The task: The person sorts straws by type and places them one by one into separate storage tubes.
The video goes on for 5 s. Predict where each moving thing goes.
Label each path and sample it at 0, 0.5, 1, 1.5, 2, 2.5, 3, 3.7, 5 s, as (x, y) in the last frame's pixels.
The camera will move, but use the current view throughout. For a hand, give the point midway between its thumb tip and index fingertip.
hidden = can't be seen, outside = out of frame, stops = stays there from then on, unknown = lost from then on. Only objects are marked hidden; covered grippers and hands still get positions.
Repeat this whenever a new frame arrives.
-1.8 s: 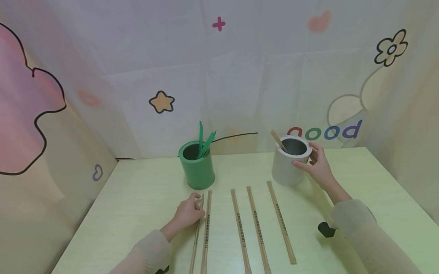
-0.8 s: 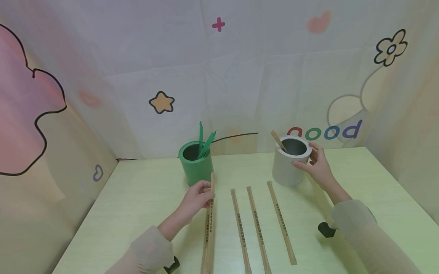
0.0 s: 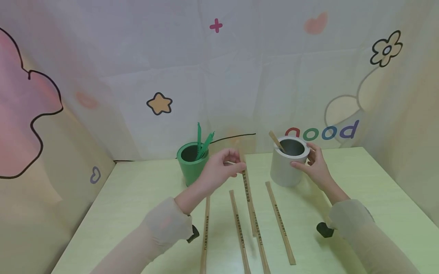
brown paper-wrapped straw: (248, 194) (253, 144) (255, 126) (261, 131) (268, 136) (272, 141) (276, 142) stops
left hand: (244, 161) (245, 129) (244, 116) (249, 121) (259, 128) (265, 136) (270, 143) (267, 146) (233, 158)

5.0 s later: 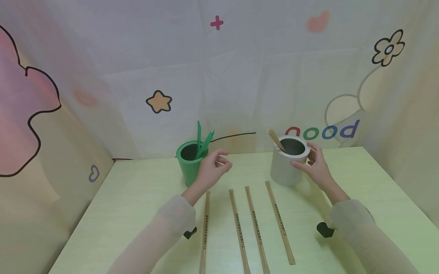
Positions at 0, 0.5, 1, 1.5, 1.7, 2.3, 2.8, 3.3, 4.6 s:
brown paper-wrapped straw: (205, 234) (205, 234) (205, 234) (205, 234) (205, 234) (205, 233) (198, 233) (202, 228) (242, 176)
left hand: (233, 158) (219, 172) (214, 188) (213, 196) (214, 197) (212, 198) (209, 198) (212, 192) (232, 150)

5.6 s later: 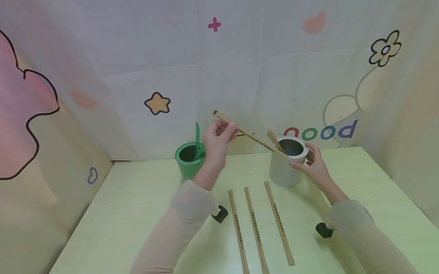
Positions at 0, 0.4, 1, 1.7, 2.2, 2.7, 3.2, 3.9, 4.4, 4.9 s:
brown paper-wrapped straw: (250, 136) (253, 135) (259, 133) (267, 138) (271, 141) (276, 142) stops
left hand: (235, 124) (238, 123) (247, 127) (258, 131) (265, 136) (270, 140) (263, 141) (242, 156) (236, 174) (235, 188)

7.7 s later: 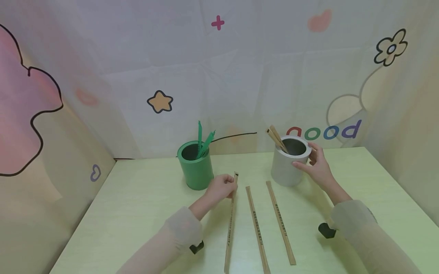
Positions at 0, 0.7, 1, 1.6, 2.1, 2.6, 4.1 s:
brown paper-wrapped straw: (231, 224) (261, 175) (263, 145) (261, 129) (269, 137) (274, 141) (277, 141)
left hand: (237, 182) (250, 144) (248, 125) (242, 117) (252, 126) (262, 132) (268, 144)

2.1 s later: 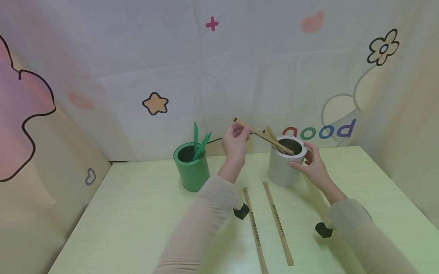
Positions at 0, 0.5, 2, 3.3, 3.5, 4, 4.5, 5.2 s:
brown paper-wrapped straw: (265, 137) (270, 141) (273, 142) (273, 142) (273, 142) (273, 142) (273, 142) hidden
left hand: (248, 126) (258, 132) (264, 145) (244, 173) (246, 179) (249, 189) (252, 192) (249, 193)

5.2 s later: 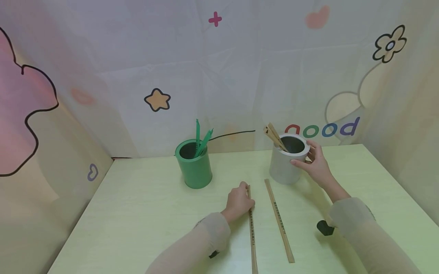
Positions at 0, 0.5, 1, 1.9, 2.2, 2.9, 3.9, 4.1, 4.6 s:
brown paper-wrapped straw: (252, 229) (247, 228) (246, 216) (252, 145) (258, 133) (265, 132) (272, 139) (274, 140) (277, 139)
left hand: (250, 191) (251, 190) (247, 178) (240, 131) (236, 119) (247, 122) (262, 133) (265, 135) (271, 138)

